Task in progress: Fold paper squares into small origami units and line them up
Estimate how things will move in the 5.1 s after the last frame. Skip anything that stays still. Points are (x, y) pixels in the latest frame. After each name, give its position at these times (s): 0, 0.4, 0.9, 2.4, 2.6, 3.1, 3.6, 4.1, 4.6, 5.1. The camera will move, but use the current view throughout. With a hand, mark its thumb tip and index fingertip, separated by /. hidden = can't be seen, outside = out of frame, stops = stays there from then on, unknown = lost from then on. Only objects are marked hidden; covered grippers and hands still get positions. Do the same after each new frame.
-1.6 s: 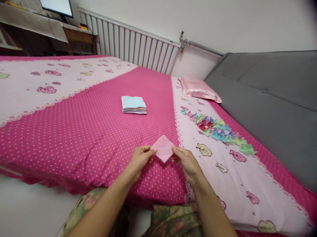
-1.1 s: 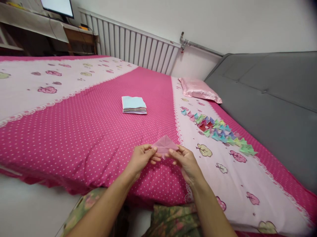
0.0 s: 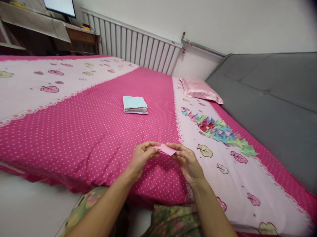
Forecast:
pink origami paper: (166, 149) (165, 151) (164, 150) (164, 154) (164, 156) (161, 163) (161, 163) (162, 160) (167, 152) (167, 154)
left hand: (160, 148)/(162, 146) (160, 149)/(161, 146) (163, 151)/(163, 145) (163, 150)/(164, 143) (163, 150)/(163, 152) (162, 150)/(157, 162) (161, 147)/(156, 160) (158, 145)/(159, 158) (152, 143)/(155, 139) (158, 153)/(166, 143)
right hand: (176, 152)/(171, 145) (175, 152)/(170, 145) (171, 160)/(165, 144) (170, 149)/(172, 147) (168, 151)/(168, 148) (160, 159)/(162, 156) (163, 155)/(165, 158) (165, 152)/(164, 154) (175, 148)/(173, 147) (174, 148)/(174, 145)

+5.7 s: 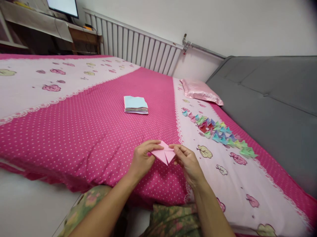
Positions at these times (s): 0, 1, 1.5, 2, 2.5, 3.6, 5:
pink origami paper: (165, 153) (164, 155) (163, 166) (161, 145) (162, 145) (170, 158) (171, 150)
left hand: (155, 152)/(164, 148) (159, 153)/(166, 152) (166, 159)/(170, 151) (166, 154)/(167, 153) (167, 156)/(167, 157) (163, 151)/(164, 150) (164, 151)/(163, 150)
right hand: (174, 147)/(170, 147) (171, 150)/(174, 151) (167, 156)/(170, 152) (170, 152)/(168, 147) (169, 152)/(167, 153) (170, 153)/(169, 150) (167, 154)/(167, 151)

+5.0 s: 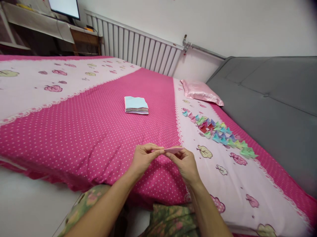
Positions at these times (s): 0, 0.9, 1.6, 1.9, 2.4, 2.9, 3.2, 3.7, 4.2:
pink origami paper: (171, 150) (162, 154) (167, 166) (168, 166) (170, 166) (163, 154) (164, 154) stops
left hand: (164, 151)/(163, 150) (163, 148)/(158, 159) (169, 159)/(160, 168) (170, 160)/(161, 169) (171, 162)/(160, 170) (165, 150)/(158, 161) (165, 151)/(160, 161) (166, 153)/(165, 155) (165, 152)/(161, 158)
right hand: (167, 154)/(167, 150) (167, 152)/(171, 163) (168, 154)/(167, 153) (169, 152)/(169, 153) (171, 151)/(171, 154) (167, 154)/(166, 155) (167, 152)/(169, 157) stops

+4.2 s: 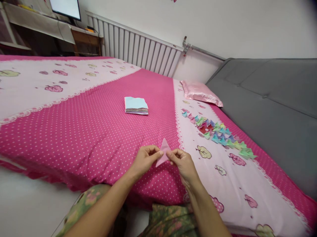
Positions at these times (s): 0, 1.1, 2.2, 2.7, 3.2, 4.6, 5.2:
left hand: (164, 152)/(161, 158) (167, 156)/(165, 151) (170, 158)/(166, 150) (171, 158)/(166, 150) (171, 157)/(165, 149) (162, 157)/(164, 145) (157, 150)/(163, 151)
right hand: (167, 152)/(169, 157) (168, 149)/(169, 146) (171, 147)/(168, 147) (171, 147)/(166, 147) (171, 148)/(165, 147) (171, 155)/(165, 148) (172, 154)/(165, 144)

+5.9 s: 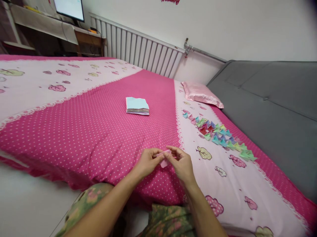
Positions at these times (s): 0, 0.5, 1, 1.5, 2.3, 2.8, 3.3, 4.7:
pink origami paper: (165, 159) (165, 157) (169, 156) (171, 156) (172, 158) (169, 153) (170, 157) (170, 159)
left hand: (167, 155)/(167, 158) (171, 162)/(169, 159) (172, 165)/(168, 168) (173, 165)/(168, 169) (174, 167)/(168, 172) (172, 162)/(165, 166) (173, 166)/(166, 170) (173, 168)/(168, 171)
right hand: (166, 153)/(166, 146) (170, 152)/(169, 152) (173, 150)/(175, 153) (175, 148)/(177, 155) (177, 148)/(176, 153) (166, 155)/(166, 159) (173, 151)/(172, 156) (173, 150)/(172, 157)

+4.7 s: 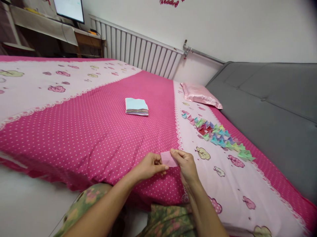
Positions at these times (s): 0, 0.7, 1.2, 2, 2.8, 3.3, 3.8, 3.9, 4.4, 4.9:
pink origami paper: (169, 159) (163, 155) (162, 157) (162, 156) (161, 156) (160, 156) (159, 158) (159, 159) stops
left hand: (171, 168)/(167, 171) (168, 156)/(163, 165) (167, 157)/(162, 166) (163, 149)/(164, 153) (162, 149)/(162, 154) (161, 149)/(161, 154) (160, 149)/(160, 154) (161, 150)/(161, 155) (162, 152)/(161, 157) (163, 153)/(162, 160)
right hand: (171, 150)/(170, 157) (164, 155)/(163, 148) (167, 153)/(166, 152) (162, 156)/(161, 150) (159, 162)/(157, 156) (158, 163)/(157, 160) (166, 167)/(162, 156) (165, 168)/(160, 159) (165, 168)/(159, 162) (161, 162)/(159, 160)

